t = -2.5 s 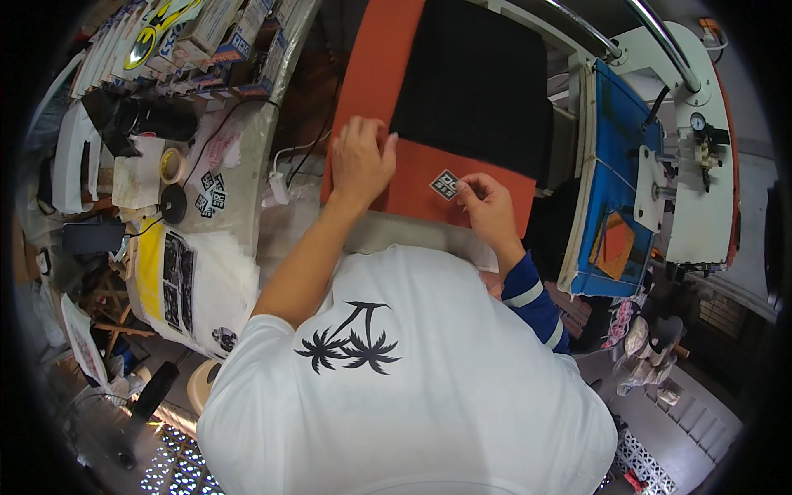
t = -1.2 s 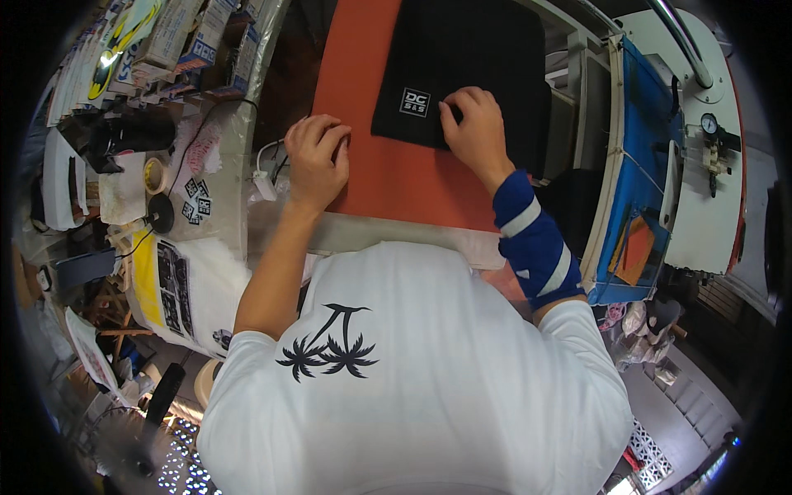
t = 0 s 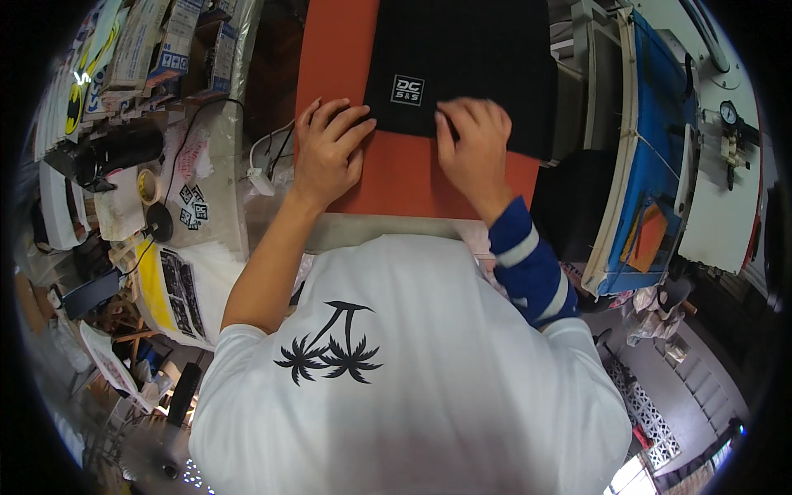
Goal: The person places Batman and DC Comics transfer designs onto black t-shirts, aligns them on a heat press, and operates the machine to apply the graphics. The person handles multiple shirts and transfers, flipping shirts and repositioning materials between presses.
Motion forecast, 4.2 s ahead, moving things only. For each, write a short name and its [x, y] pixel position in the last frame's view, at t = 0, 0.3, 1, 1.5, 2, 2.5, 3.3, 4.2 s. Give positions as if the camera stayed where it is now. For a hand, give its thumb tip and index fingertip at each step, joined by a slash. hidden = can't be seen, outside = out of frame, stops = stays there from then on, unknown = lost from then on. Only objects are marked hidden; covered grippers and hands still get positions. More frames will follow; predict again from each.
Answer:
left hand: [355, 140]/[371, 122] [340, 139]/[354, 122] [347, 89]/[382, 75] [351, 88]/[394, 77] [377, 151]/[410, 130] [339, 118]/[365, 94] [345, 91]/[390, 75] [346, 89]/[390, 76]
right hand: [441, 119]/[441, 108] [412, 99]/[412, 90] [412, 92]/[410, 81] [421, 88]/[419, 76] stops

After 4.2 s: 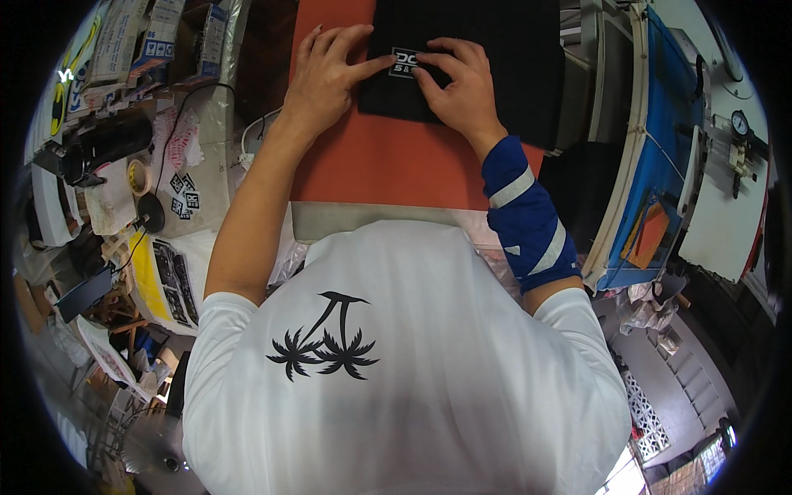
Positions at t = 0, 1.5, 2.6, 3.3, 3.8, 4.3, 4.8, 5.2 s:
black t-shirt with Batmobile print: [579, 192] [579, 192] [579, 192] [579, 192] [563, 163] [550, 291] [480, 377] [479, 391]
heat press head with blue platen and control box: [687, 163] [685, 160] [620, 152] [516, 123] [489, 110] stops
left hand: [343, 71]/[390, 57] [373, 81]/[385, 70] [267, 110]/[266, 96] [291, 193]/[290, 185] [410, 227]/[409, 220] [532, 286]/[539, 275] [479, 361]/[468, 365] [524, 356]/[521, 354]
right hand: [419, 72]/[421, 58] [683, 256]/[683, 254] [619, 249]/[660, 263] [496, 279]/[621, 274] [629, 141]/[634, 145] [582, 334]/[576, 333] [499, 432]/[487, 442] [451, 443]/[441, 452]

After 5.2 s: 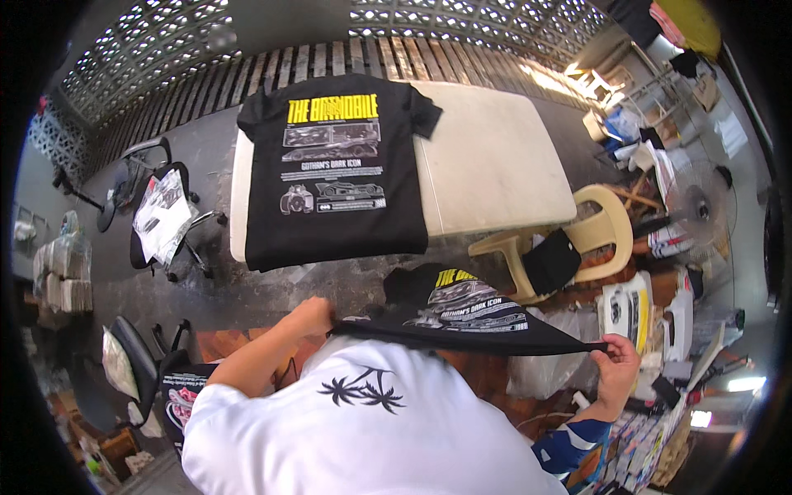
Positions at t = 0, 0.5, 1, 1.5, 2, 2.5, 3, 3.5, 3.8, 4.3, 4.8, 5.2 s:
black t-shirt with Batmobile print: [458, 316] [385, 209] outside [336, 169] [357, 161] [357, 161] [357, 161] [357, 161] [357, 161] hidden hidden hidden
left hand: [333, 326]/[332, 319] [197, 123]/[212, 107] [135, 26]/[147, 7] [238, 253]/[247, 240] [328, 234]/[334, 225] [397, 313]/[401, 301] [449, 321]/[449, 315] [467, 347]/[464, 342] [492, 333]/[491, 330] [502, 293]/[501, 292] [537, 388]/[533, 388] [523, 386]/[519, 386]
right hand: [592, 353]/[604, 337] [592, 118]/[591, 113] [552, 1]/outside [441, 229]/[439, 227] [444, 333]/[449, 332] [447, 373]/[448, 374] [616, 472]/[621, 475] [602, 477]/[601, 486] [604, 479]/[600, 489] [601, 481]/[592, 491] [606, 474]/[601, 482] [608, 473]/[602, 479]

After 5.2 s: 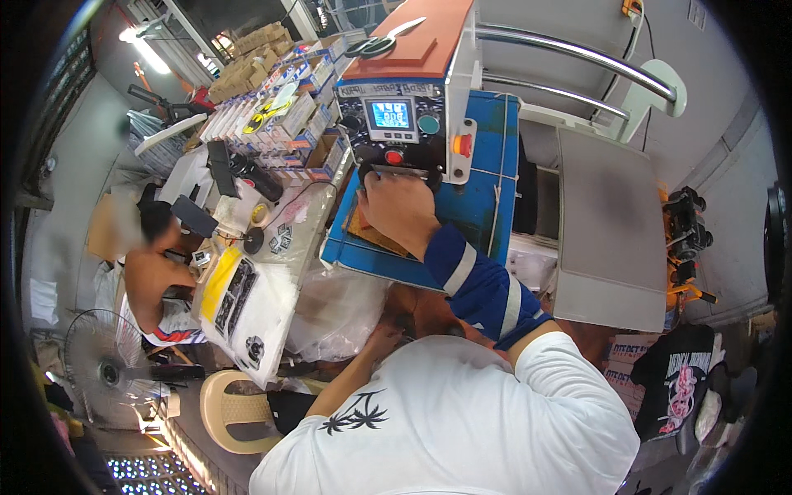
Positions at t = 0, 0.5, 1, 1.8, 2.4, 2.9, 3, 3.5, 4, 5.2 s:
small square DC logo transfer: hidden hidden [414, 172] [412, 85] [356, 273] hidden hidden hidden hidden hidden
black t-shirt with Batman chest logo: [526, 196] [526, 196] [526, 196] [464, 121] [442, 209] stops
heat press head with blue platen and control box: [421, 148] [458, 156] [575, 168] [634, 174] stops
left hand: [400, 336]/[403, 334] [378, 350]/[379, 351] [326, 264]/[328, 266] [379, 80]/[378, 77] [329, 288]/[333, 289] [343, 220]/[346, 216] [362, 206]/[365, 199] [340, 256]/[344, 250] [388, 236]/[393, 226] [446, 162]/[459, 150]
right hand: [364, 196]/[378, 191] [426, 197]/[449, 203] [590, 216]/[608, 222] [515, 175]/[520, 168] [477, 318]/[479, 309] [449, 294]/[460, 293] [454, 248]/[462, 247] [466, 167]/[465, 158] [457, 180]/[452, 169] [474, 160]/[473, 159]

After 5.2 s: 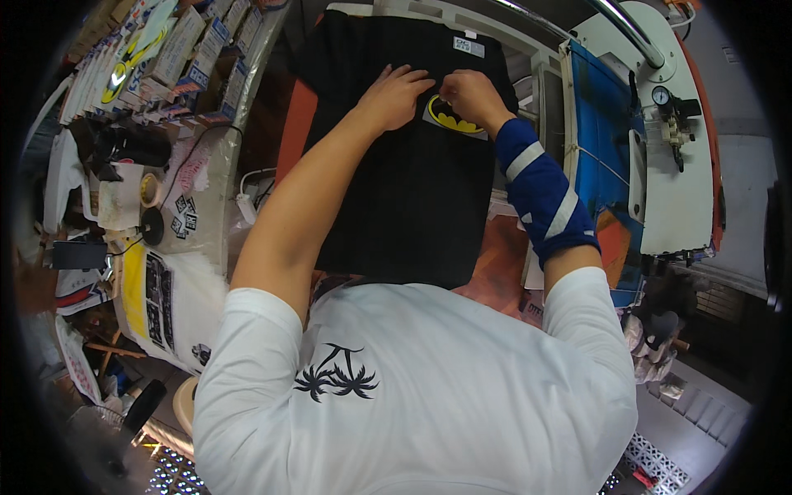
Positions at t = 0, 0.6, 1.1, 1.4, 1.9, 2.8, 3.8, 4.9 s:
black t-shirt with Batman chest logo: [406, 151] [406, 151] [406, 151] [406, 151] [406, 151] [489, 236] [331, 319] [366, 276]
left hand: [410, 95]/[429, 80] [401, 97]/[420, 83] [473, 132]/[475, 124] [461, 111]/[453, 111] [461, 106]/[453, 105] [450, 247]/[463, 234] [237, 340]/[221, 317] [222, 270]/[219, 261]
right hand: [447, 95]/[445, 93] [473, 124]/[489, 130] [485, 155]/[492, 143] [464, 150]/[477, 134] [467, 152]/[478, 136] [540, 124]/[524, 121] [510, 317]/[518, 314] [531, 290]/[530, 282]

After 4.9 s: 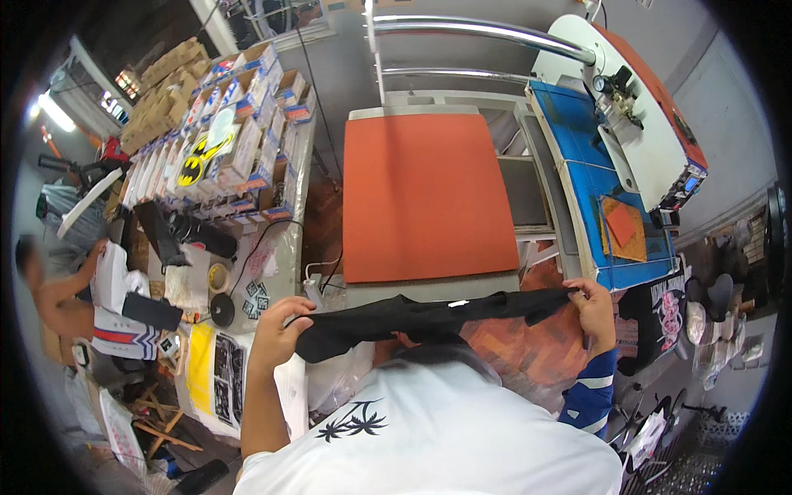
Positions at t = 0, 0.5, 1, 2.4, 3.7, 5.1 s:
black t-shirt with Batman chest logo: [433, 317] [435, 227] [424, 213] [431, 223] [425, 241] [418, 217]
left hand: [310, 320]/[306, 313] [249, 168]/[244, 172] [328, 106]/[326, 108] [327, 289]/[335, 289] [303, 298]/[311, 291] [311, 167]/[317, 169]
right hand: [573, 291]/[570, 285] [603, 155]/[597, 149] [498, 101]/[503, 105] [539, 259]/[528, 259] [542, 277]/[537, 274] [517, 156]/[511, 162]

